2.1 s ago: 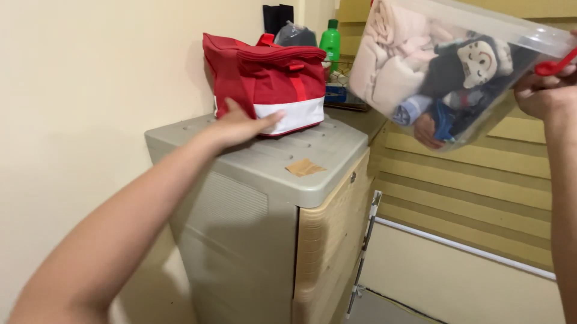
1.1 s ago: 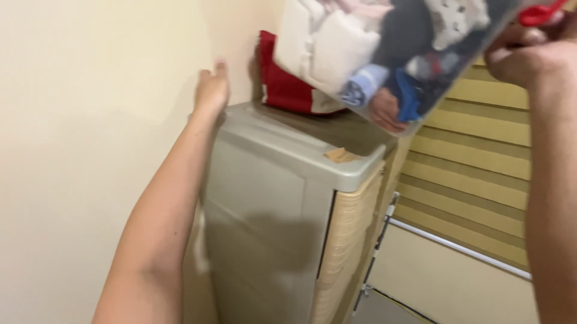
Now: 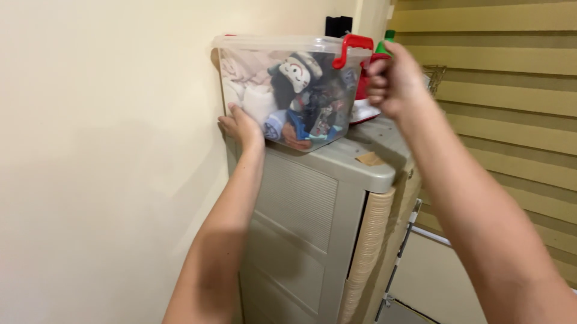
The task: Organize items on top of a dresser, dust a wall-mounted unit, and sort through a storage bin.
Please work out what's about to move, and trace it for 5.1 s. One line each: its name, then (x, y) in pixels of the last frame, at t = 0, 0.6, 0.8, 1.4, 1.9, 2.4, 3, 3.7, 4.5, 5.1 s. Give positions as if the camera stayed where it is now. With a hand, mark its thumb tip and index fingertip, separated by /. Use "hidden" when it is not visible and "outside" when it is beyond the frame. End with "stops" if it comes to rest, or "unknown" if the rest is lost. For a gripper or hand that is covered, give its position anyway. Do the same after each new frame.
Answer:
red and white first aid bag: (362, 90) (362, 90) (362, 90) (362, 90) (362, 90) (362, 90) (362, 90) (362, 90) (437, 82) (497, 86)
left hand: (231, 104)/(219, 117) (222, 117)/(210, 124) (222, 117)/(211, 125) (234, 120)/(223, 123) (247, 121)/(233, 131) (378, 209)/(357, 180) (444, 277)/(435, 267) (495, 208)/(490, 197) (388, 124)/(390, 118) (377, 115)/(382, 112)
right hand: (389, 43)/(381, 71) (373, 76)/(380, 73) (362, 73)/(369, 74) (389, 72)/(389, 76) (440, 138)/(442, 147) (447, 237)/(454, 254) (503, 280)/(500, 276) (435, 98)/(443, 76) (437, 41)/(436, 42) (566, 49)/(576, 59)

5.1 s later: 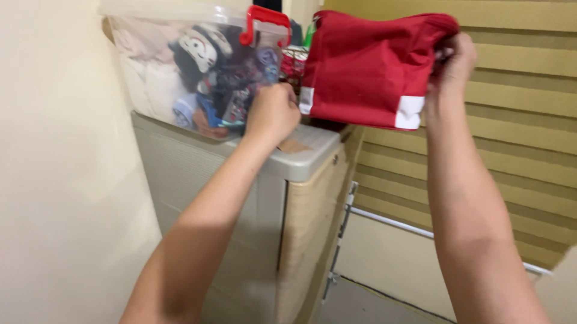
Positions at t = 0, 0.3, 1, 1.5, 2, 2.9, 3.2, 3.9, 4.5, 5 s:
red and white first aid bag: (371, 70) (421, 118) (443, 210) (455, 238) (451, 269) (428, 296) (424, 297) (425, 302) (442, 289) (431, 311)
left hand: (288, 102)/(293, 99) (338, 98)/(317, 75) (492, 311)/(501, 281) (423, 245)/(380, 205) (419, 233)/(403, 243) (403, 260)/(393, 284) (404, 263)/(392, 287) (411, 266)/(399, 289) (506, 309)/(496, 267) (442, 292)/(435, 285)
right hand: (449, 40)/(456, 49) (518, 98)/(520, 114) (524, 173)/(529, 172) (539, 191)/(537, 193) (510, 217)/(503, 216) outside (476, 323)/outside (507, 315)/(514, 323) (468, 310)/(440, 291) (527, 300)/(517, 302)

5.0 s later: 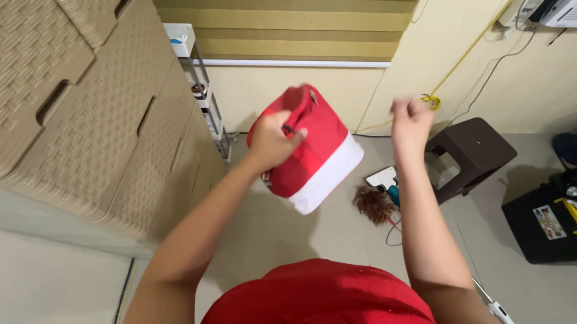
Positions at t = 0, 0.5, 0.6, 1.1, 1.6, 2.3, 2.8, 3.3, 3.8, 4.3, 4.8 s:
red and white first aid bag: (307, 148) (298, 162) (289, 170) (287, 176) (294, 184) (298, 191) (314, 189) (302, 192) (297, 196) (300, 189) (291, 195)
left hand: (308, 130)/(301, 125) (290, 119)/(283, 133) (303, 125)/(295, 137) (305, 130)/(295, 144) (307, 138)/(296, 148) (313, 155)/(297, 162) (297, 196)/(298, 185) (306, 208)/(311, 202) (298, 209)/(303, 200) (290, 207)/(294, 199) (298, 205)/(302, 193)
right hand: (385, 109)/(377, 113) (349, 130)/(355, 137) (324, 129)/(329, 135) (312, 166)/(326, 160) (330, 190)/(328, 179) (343, 182)/(349, 184) (361, 174)/(365, 178) (351, 188)/(349, 180) (343, 205)/(336, 197) (352, 203)/(343, 193) (327, 201)/(334, 208)

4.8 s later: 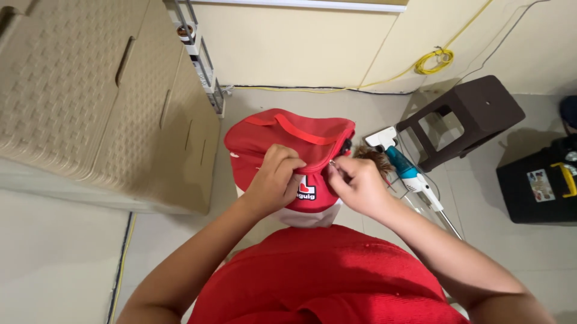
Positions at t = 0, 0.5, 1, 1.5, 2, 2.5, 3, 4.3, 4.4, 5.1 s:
red and white first aid bag: (290, 164) (287, 172) (286, 168) (282, 170) (284, 155) (305, 130) (286, 128) (346, 83) (342, 78) hidden
left hand: (297, 175)/(303, 162) (304, 176)/(304, 171) (307, 188)/(302, 180) (308, 192)/(301, 184) (313, 191)/(298, 190) (321, 82)/(327, 77) (314, 65)/(312, 69) (275, 99)/(246, 69) (291, 112)/(264, 82) unknown
right hand: (329, 170)/(336, 178) (340, 149)/(351, 159) (335, 136)/(324, 124) (327, 129)/(322, 129) (332, 103)/(330, 109) (344, 86)/(340, 88) (376, 121)/(369, 114) (413, 26)/(423, 43) (418, 16)/(430, 39) unknown

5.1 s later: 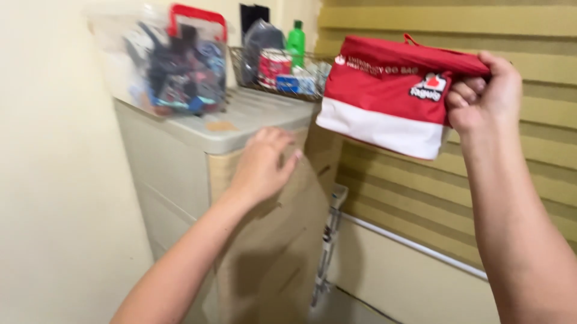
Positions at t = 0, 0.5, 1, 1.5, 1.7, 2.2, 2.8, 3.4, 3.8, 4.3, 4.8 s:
red and white first aid bag: (392, 97) (308, 71) (289, 72) (278, 74) (274, 74) (264, 115) stops
small beige woven-pattern drawer: (325, 146) (325, 146) (325, 146) (325, 146) (325, 146) (325, 146) (325, 146) (340, 154) (368, 167) (379, 198) (372, 176)
left hand: (298, 156)/(294, 144) (159, 95)/(101, 69) (124, 93)/(114, 99) (121, 95)/(112, 101) (127, 97)/(117, 102) (130, 100)/(120, 108) (221, 138)/(185, 104) (338, 222)/(339, 217) (374, 234)/(368, 223) (377, 270)/(368, 257) (365, 227)/(360, 229)
right hand: (486, 54)/(492, 77) (375, 20)/(383, 43) (323, 29)/(327, 45) (281, 93)/(298, 92) (266, 109)/(283, 100) (286, 96)/(297, 94) (337, 170)/(333, 173) (331, 185)/(339, 189) (374, 210)/(379, 211) (408, 164)/(408, 162) (387, 190)/(389, 190)

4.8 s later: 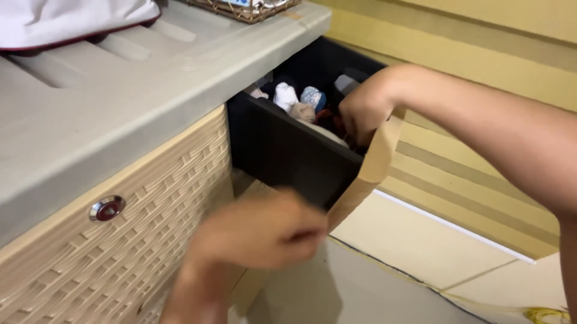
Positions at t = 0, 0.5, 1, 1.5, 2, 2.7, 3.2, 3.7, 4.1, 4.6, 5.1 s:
black zip wallet: hidden hidden hidden (335, 111) (419, 95) (415, 297) outside (402, 315) (391, 296) (389, 300) (411, 321)
left hand: (312, 240)/(305, 239) (319, 136)/(340, 143) (338, 158)/(321, 146) (317, 99)/(316, 96) (375, 105)/(338, 49) outside/(424, 272) outside/(433, 318) (411, 295)/(414, 302) (393, 264)/(393, 279) (384, 269)/(384, 278) (403, 319)/(412, 299)
right hand: (362, 141)/(365, 140) (364, 153)/(355, 149) (345, 148)/(331, 143) (360, 114)/(359, 104) (466, 98)/(461, 104) (477, 276)/(457, 289) (442, 306)/(448, 318) (425, 311)/(425, 316) outside outside outside

